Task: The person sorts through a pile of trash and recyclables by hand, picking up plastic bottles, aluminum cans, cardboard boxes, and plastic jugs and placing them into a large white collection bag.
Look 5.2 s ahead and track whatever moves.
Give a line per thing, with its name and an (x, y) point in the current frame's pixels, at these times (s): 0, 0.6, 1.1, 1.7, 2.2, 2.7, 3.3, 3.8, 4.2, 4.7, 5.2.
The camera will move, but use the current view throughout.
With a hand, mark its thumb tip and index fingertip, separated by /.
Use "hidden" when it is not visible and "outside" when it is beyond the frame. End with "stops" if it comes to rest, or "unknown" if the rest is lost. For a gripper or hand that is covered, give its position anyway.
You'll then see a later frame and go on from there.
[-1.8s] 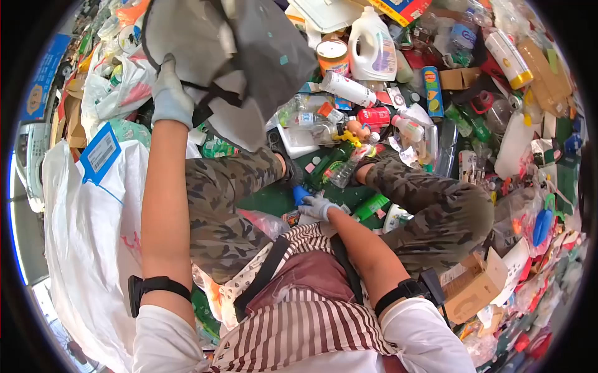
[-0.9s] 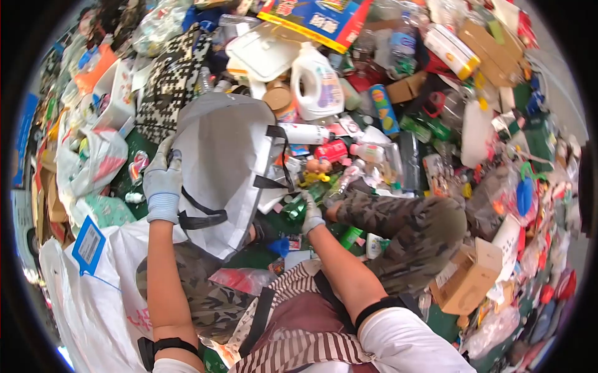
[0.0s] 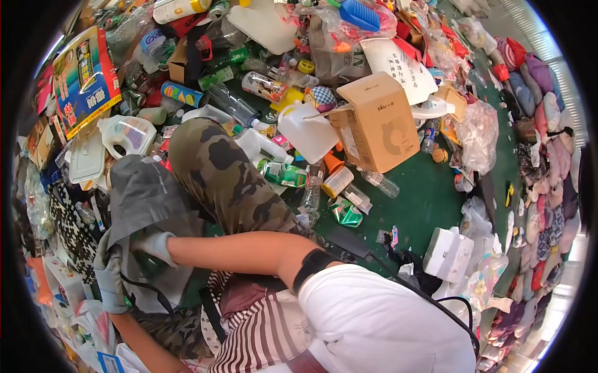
gray fabric tote bag: (149, 219) (79, 198) (434, 72) (437, 212) (409, 189) (409, 189) (409, 189) (409, 189) hidden hidden hidden
green squeeze tube: (236, 188) (236, 188) (236, 188) (236, 188) (236, 188) (236, 188) (236, 188) (197, 143) (193, 144) (193, 144) hidden
right hand: (132, 251)/(140, 249) (124, 212)/(115, 207) unknown

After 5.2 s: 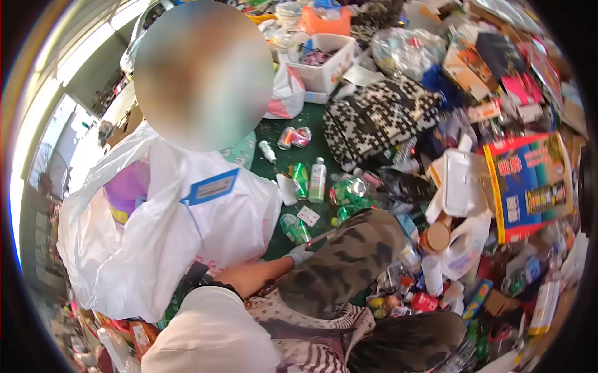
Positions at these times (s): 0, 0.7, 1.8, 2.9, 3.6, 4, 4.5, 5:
green drink can: (300, 181) (300, 181) (350, 172) (330, 191) (330, 191) (330, 191) (357, 201) (322, 165)
white foam scrap: (286, 189) (286, 189) (286, 189) (286, 189) (286, 189) (305, 189) (326, 189) (302, 177)
white rectangular plastic lid: (465, 183) (465, 183) (465, 183) (465, 183) (465, 183) (465, 183) (464, 175) (456, 158)
left hand: (314, 252)/(311, 251) (299, 191)/(283, 188) (347, 182)/(346, 172) (208, 77)/(211, 83) (313, 173)/(298, 165) (300, 168)/(286, 162) (360, 182)/(350, 178) (347, 125)/(335, 133)
right hand: (361, 312)/(365, 311) (373, 274)/(385, 268) (406, 321)/(413, 322) (446, 288)/(458, 265) (357, 221)/(360, 202) (353, 220)/(350, 198) (426, 236)/(433, 214) (412, 150)/(424, 141)

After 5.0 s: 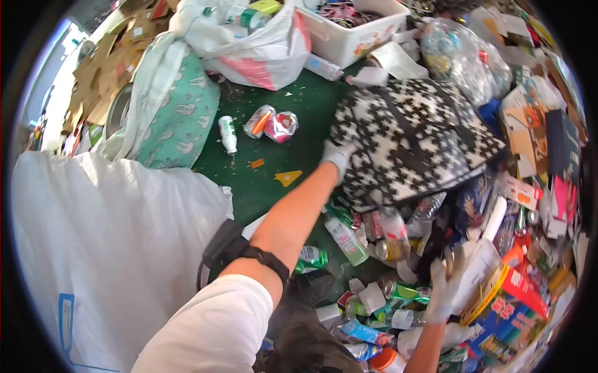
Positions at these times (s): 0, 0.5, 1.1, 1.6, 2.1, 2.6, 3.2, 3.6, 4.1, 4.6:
white woven sack with red print: (248, 42) (248, 42) (248, 42) (248, 42) (248, 42) (248, 42) (247, 30) (195, 51) (239, 215) (254, 251)
black-and-white patterned bag: (411, 140) (407, 181) (543, 261) stops
dented green beer can: (243, 267) (243, 267) (239, 269) (345, 190) hidden hidden hidden hidden hidden hidden
white foam scrap: (254, 227) (254, 227) (254, 227) (328, 147) (344, 166) (344, 166) (344, 166) hidden hidden hidden
small white bottle with green label: (228, 134) (228, 134) (228, 134) (228, 134) (228, 134) (319, 150) (297, 161) hidden hidden hidden
crushed orange and silver can: (259, 121) (259, 121) (259, 121) (259, 121) (281, 113) (309, 103) hidden hidden hidden hidden
crushed pink can: (281, 126) (281, 126) (281, 126) (281, 126) (281, 122) (340, 143) (340, 143) hidden hidden hidden
left hand: (357, 143)/(333, 141) (323, 241)/(321, 234) (235, 254)/(219, 251) (350, 207)/(331, 198) (278, 109)/(255, 103) (311, 71)/(297, 45) (289, 144)/(284, 142) (287, 266)/(282, 273) outside (197, 39)/(214, 35)
right hand: (438, 264)/(458, 246) (479, 210)/(482, 198) (414, 286)/(429, 277) (343, 245)/(343, 228) (443, 267)/(455, 249) (367, 318)/(376, 300) (366, 306)/(371, 292) (370, 122)/(361, 117) (409, 328)/(420, 304) outside

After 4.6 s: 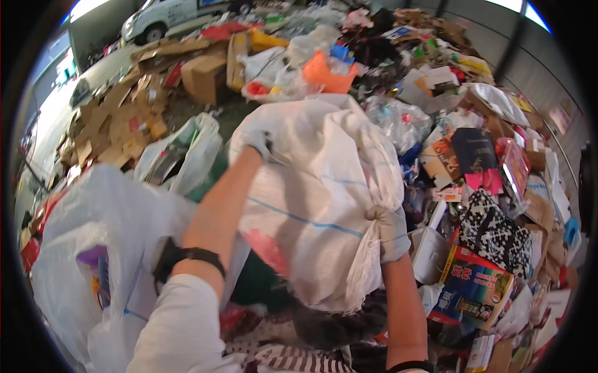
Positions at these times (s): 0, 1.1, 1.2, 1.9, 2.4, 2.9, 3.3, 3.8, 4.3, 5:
white woven sack with red print: (313, 196) (292, 213) (292, 212) (297, 210) (297, 210) (300, 212) (303, 212) (302, 173) (297, 130) (287, 151)
left hand: (266, 130)/(273, 130) (325, 224)/(309, 210) (320, 225)/(310, 216) (297, 210)/(295, 211) (285, 187)/(285, 191) (284, 185)/(280, 187) (287, 181)/(279, 176) (221, 80)/(220, 75) (200, 79)/(196, 77) (339, 215)/(350, 162)
right hand: (370, 208)/(368, 202) (318, 261)/(320, 250) (319, 263)/(321, 251) (316, 262)/(316, 256) (317, 264)/(316, 255) (318, 262)/(316, 256) (315, 264)/(316, 256) (380, 183)/(377, 176) (383, 101)/(379, 96) (363, 157)/(366, 148)

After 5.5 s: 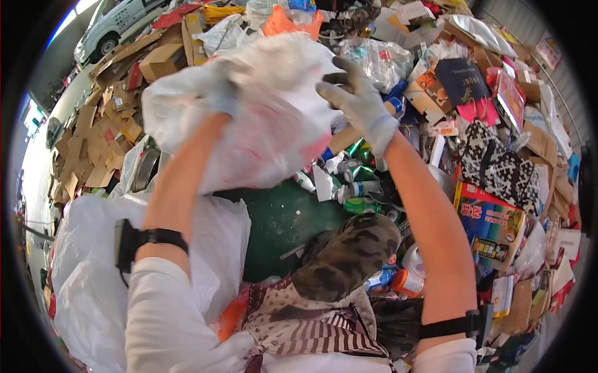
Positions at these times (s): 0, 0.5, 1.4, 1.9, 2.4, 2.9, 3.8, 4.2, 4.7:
white woven sack with red print: (248, 112) (239, 99) (252, 132) (253, 134) (233, 92) (247, 130) (269, 172) (264, 162) (276, 127)
white foam scrap: (323, 183) (323, 183) (323, 183) (338, 183) hidden hidden hidden hidden hidden
small white bottle with green label: (304, 180) (304, 180) (304, 180) (315, 168) (341, 172) hidden hidden hidden hidden
cardboard tube with blue ends: (361, 127) (361, 127) (386, 99) (391, 101) stops
left hand: (231, 76)/(228, 63) (177, 78)/(168, 80) (188, 93)/(180, 94) (191, 89)/(184, 90) (233, 88)/(229, 85) (358, 192)/(368, 183) (218, 126)/(204, 113) (185, 101)/(184, 106) (198, 77)/(195, 73)
right hand: (324, 91)/(330, 69) (314, 186)/(309, 170) (382, 168)/(380, 160) (315, 190)/(310, 183) (388, 224)/(391, 213) (329, 145)/(340, 129) (321, 178)/(319, 180) (327, 148)/(325, 147) (338, 77)/(339, 76)

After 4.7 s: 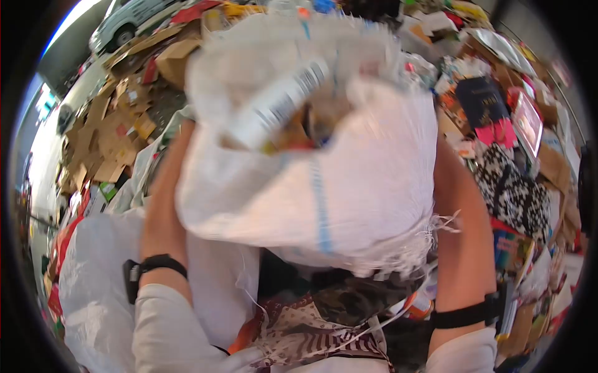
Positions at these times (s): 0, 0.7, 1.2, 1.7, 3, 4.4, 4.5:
white woven sack with red print: (308, 149) (300, 161) (301, 167) (292, 166) (296, 163) (302, 174) (302, 174)
left hand: (224, 86)/(219, 80) (192, 82)/(182, 71) (292, 103)/(281, 70) (277, 126)/(261, 89) (272, 93)/(268, 78) (367, 141)/(381, 113) (461, 205)/(480, 185)
right hand: (376, 99)/(376, 97) (391, 85)/(396, 78) (341, 108)/(346, 62) (321, 116)/(322, 79) (321, 72)/(322, 63) (463, 193)/(458, 190) (456, 231)/(452, 229)

